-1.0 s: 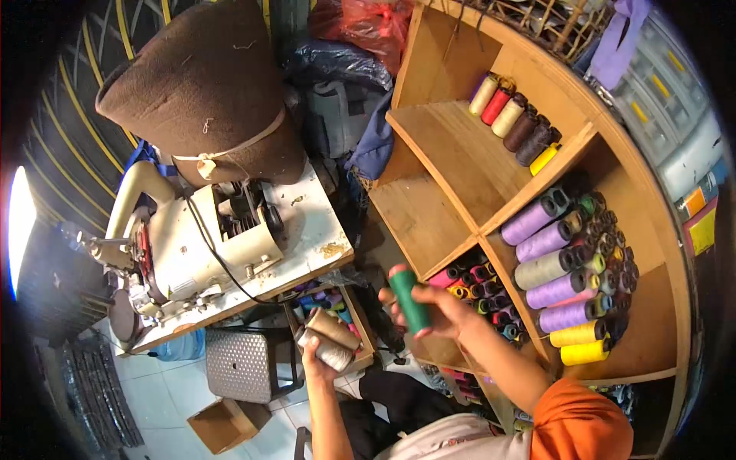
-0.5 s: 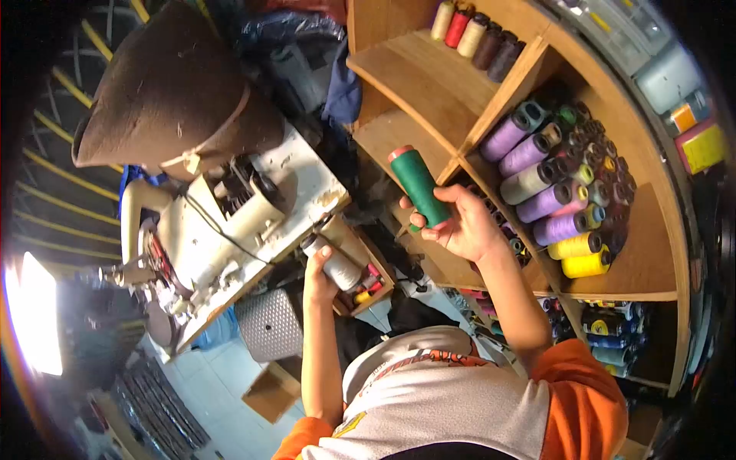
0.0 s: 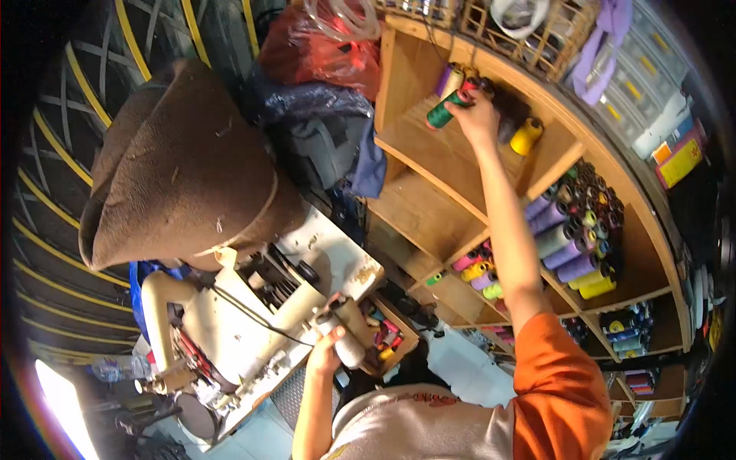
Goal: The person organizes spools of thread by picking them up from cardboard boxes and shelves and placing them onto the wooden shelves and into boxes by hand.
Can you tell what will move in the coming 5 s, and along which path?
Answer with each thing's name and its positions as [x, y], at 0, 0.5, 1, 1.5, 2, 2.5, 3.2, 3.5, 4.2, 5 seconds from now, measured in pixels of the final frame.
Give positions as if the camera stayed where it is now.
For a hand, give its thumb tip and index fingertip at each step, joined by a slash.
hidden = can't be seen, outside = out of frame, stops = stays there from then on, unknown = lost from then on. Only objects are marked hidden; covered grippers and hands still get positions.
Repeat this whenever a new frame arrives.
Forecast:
green thread spool: [446, 110] [435, 85] [439, 78] [439, 78] hidden hidden hidden hidden hidden hidden
tan thread spool: [355, 321] [330, 321] [365, 246] [440, 107] [430, 92] [431, 90] [436, 95] stops
whitish-grey thread spool: [342, 340] [323, 343] [354, 280] [340, 304] [313, 324] [328, 324] [411, 144] [427, 93] [420, 104] [420, 104]
left hand: [342, 333]/[339, 305] [322, 334]/[317, 309] [349, 264]/[355, 244] [335, 288]/[339, 258] [307, 309]/[306, 284] [325, 309]/[323, 285] [383, 214]/[325, 170] [366, 286]/[319, 248] outside outside
right hand: [447, 106]/[464, 96] [438, 82]/[447, 67] [373, 282]/[372, 256] [447, 95]/[439, 102] [443, 81]/[434, 88] [423, 101]/[426, 104] [402, 165]/[415, 152] [414, 106]/[432, 103] [359, 228]/[356, 223] outside

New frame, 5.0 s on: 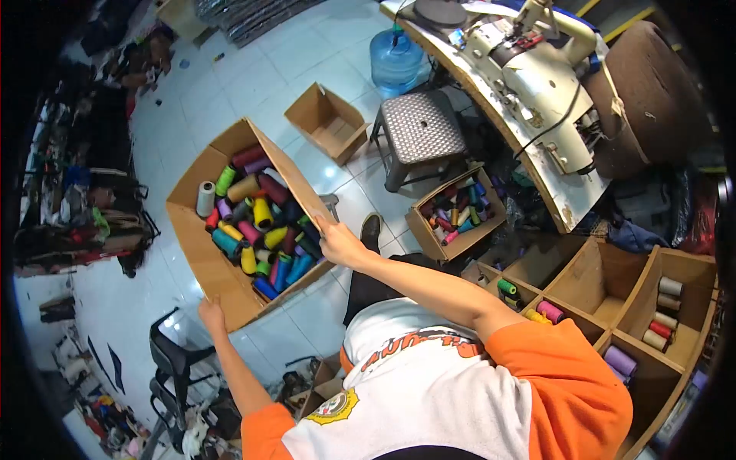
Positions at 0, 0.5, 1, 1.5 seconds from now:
large cardboard box of thread spools: [251, 221] [360, 148] [410, 72] [416, 86]
left hand: [215, 298]/[212, 295] [275, 223]/[275, 221] [383, 164]/[383, 170] [367, 123]/[357, 137]
right hand: [327, 241]/[321, 223] [461, 192]/[453, 159] [505, 101]/[499, 83] [508, 112]/[514, 99]

